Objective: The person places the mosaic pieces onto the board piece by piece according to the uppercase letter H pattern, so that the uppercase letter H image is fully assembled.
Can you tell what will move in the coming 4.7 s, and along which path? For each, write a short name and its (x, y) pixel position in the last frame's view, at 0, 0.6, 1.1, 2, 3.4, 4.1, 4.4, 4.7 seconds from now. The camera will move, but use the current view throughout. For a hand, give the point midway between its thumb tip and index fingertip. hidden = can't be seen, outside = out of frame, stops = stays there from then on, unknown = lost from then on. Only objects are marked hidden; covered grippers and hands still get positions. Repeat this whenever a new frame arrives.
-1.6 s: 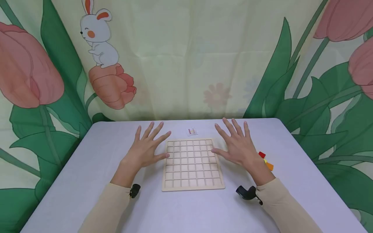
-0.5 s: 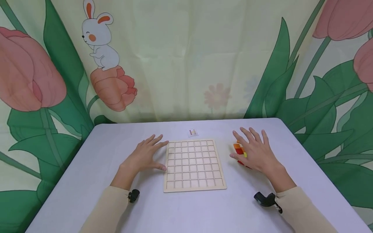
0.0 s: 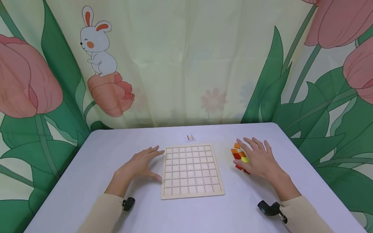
red square mosaic tile: hidden hidden hidden (257, 170) (254, 170) (250, 164) (245, 159) (236, 154)
right hand: (239, 152) (244, 153) (246, 156) (252, 164) (253, 170) (250, 167) (245, 161) (237, 157)

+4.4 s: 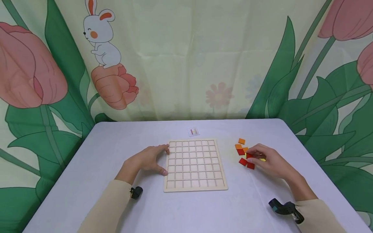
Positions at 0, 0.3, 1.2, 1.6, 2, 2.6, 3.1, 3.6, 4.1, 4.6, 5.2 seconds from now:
red square mosaic tile: (249, 156) (240, 150) (218, 142) (213, 141) (203, 141) (193, 142) (186, 142) (186, 145) stops
right hand: (250, 158) (241, 153) (219, 144) (213, 143) (204, 143) (193, 144) (186, 144) (185, 147) (184, 148) (186, 148) (192, 148)

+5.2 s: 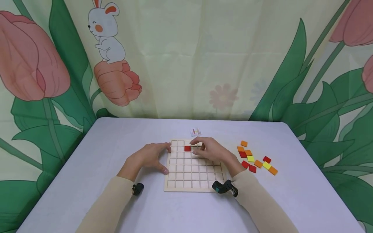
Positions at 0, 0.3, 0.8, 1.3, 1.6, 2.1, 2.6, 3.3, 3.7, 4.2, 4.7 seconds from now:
red square mosaic tile: (252, 168) (252, 168) (252, 168) (252, 168) (252, 168) (252, 168) (252, 168) (252, 168) (252, 168) (254, 164) (253, 158)
right hand: (194, 149) (192, 151) (203, 149) (221, 152) (230, 155) (243, 161) (253, 164) (256, 166) (254, 169) (255, 166) (255, 160)

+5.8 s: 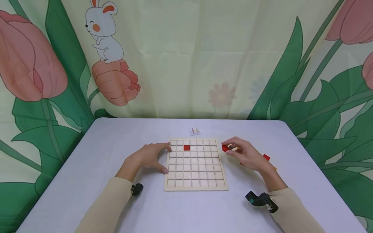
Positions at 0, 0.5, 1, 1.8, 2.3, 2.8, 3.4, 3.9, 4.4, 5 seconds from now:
red square mosaic tile: (225, 148) (212, 145) (202, 144) (187, 148) (186, 152) stops
right hand: (226, 149) (211, 146) (203, 145) (189, 149) (186, 153) (186, 153) (191, 151) (201, 151) (220, 154) (236, 152)

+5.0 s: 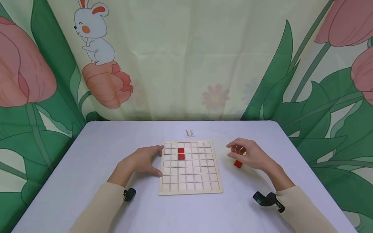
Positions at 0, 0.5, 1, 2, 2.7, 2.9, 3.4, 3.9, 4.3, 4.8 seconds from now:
red square mosaic tile: (238, 164) (238, 164) (238, 164) (238, 165) (233, 156) (231, 151) (222, 150) (212, 148) (202, 147) (194, 150)
right hand: (230, 153) (241, 157) (242, 159) (239, 165) (233, 158) (230, 154) (222, 151) (212, 150) (202, 149) (194, 152)

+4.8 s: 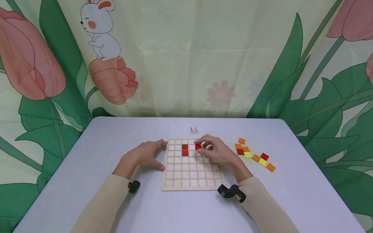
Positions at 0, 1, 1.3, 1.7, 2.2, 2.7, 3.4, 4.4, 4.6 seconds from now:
red square mosaic tile: (198, 147) (187, 155) (185, 156) (185, 159) stops
right hand: (198, 148) (187, 157) (185, 158) (184, 159) (186, 159) (197, 158) (213, 153) (239, 154) (244, 152)

